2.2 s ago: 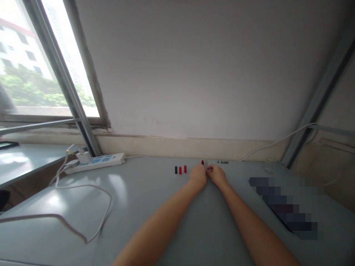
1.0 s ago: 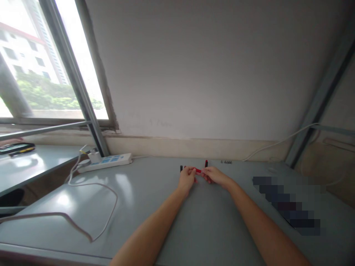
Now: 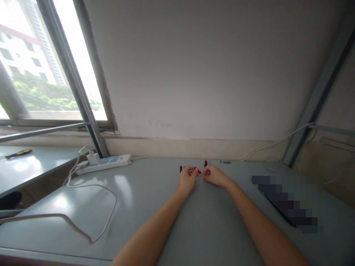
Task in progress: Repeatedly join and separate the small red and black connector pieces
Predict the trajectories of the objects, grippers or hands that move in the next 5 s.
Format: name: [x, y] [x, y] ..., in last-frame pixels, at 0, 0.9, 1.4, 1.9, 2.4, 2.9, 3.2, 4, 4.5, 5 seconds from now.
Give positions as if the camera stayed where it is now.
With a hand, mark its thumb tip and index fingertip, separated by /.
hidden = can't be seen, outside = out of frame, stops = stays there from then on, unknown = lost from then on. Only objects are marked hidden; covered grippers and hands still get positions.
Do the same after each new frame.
small red connector piece: [199, 172] [204, 175] [205, 167] stops
small red connector piece: [185, 170] [185, 170] [185, 170] [185, 170] [185, 170] [185, 170] [187, 170] [195, 171] stops
left hand: [197, 168]/[198, 170] [204, 176]/[205, 176] [206, 168]/[206, 168] [204, 171]/[203, 170] [203, 171]/[203, 171] [194, 179]/[189, 165] [188, 177]/[183, 162] [191, 169]/[194, 169] [188, 166]/[191, 168] [196, 171]/[194, 171]
right hand: [205, 177]/[203, 176] [210, 171]/[210, 170] [209, 171]/[210, 172] [209, 171]/[210, 172] [209, 171]/[209, 172] [209, 172]/[209, 172] [211, 171]/[211, 172] [197, 166]/[197, 177] [196, 171]/[199, 174] [198, 177]/[199, 177]

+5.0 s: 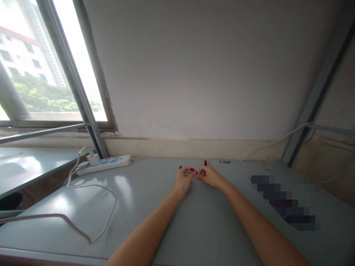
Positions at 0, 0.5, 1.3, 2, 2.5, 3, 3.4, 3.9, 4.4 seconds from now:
small red connector piece: [194, 171] [196, 173] [204, 170] stops
small black connector piece: [180, 168] [180, 168] [180, 168] [180, 168] [180, 168] [180, 168] [183, 172] [192, 171] [191, 169]
left hand: [196, 171]/[194, 171] [198, 175]/[198, 173] [205, 172]/[205, 171] [205, 172]/[204, 172] [203, 171]/[201, 169] [189, 171]/[186, 158] [179, 173]/[186, 169] [188, 172]/[192, 169] [187, 170]/[191, 167]
right hand: [197, 176]/[199, 176] [215, 176]/[213, 175] [211, 174]/[213, 174] [210, 174]/[212, 175] [210, 174]/[212, 175] [210, 177]/[211, 175] [201, 179]/[203, 181] [197, 169]/[197, 178] [197, 169]/[197, 174]

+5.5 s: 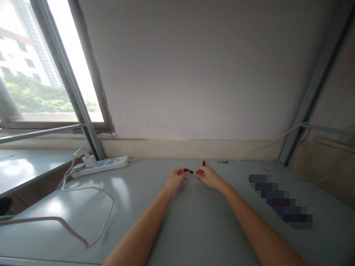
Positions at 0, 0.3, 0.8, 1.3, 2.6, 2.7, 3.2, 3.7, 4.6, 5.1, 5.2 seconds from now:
small black connector piece: [190, 171] [188, 171] [197, 173] [201, 173] [200, 171] [200, 171] [199, 172] [200, 175] [173, 170] stops
left hand: [191, 172]/[189, 170] [188, 170]/[187, 171] [199, 175]/[198, 174] [202, 176]/[202, 177] [197, 170]/[198, 170] [197, 170]/[198, 170] [198, 170]/[198, 169] [197, 171]/[198, 172] [175, 174]/[173, 174] [188, 166]/[185, 158] [199, 174]/[199, 165]
right hand: [196, 175]/[195, 175] [205, 177]/[203, 176] [211, 175]/[211, 175] [211, 178]/[211, 177] [206, 179]/[204, 177] [206, 179]/[204, 177] [205, 177]/[203, 174] [201, 176]/[201, 176] [200, 176]/[200, 178] [211, 173]/[213, 174] [210, 173]/[212, 172]

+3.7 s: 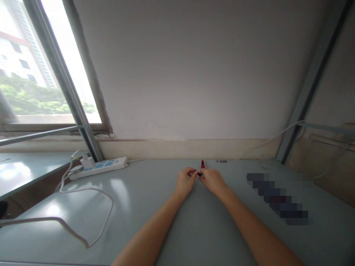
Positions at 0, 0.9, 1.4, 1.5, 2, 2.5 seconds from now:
small black connector piece: [199, 174] [172, 170] stops
left hand: [196, 171]/[197, 172] [174, 174]/[172, 174] [187, 166]/[184, 158] [198, 173]/[198, 164] [200, 172]/[204, 169] [196, 173]/[198, 173]
right hand: [200, 175]/[200, 176] [199, 175]/[199, 177] [210, 172]/[212, 173] [209, 173]/[211, 171] stops

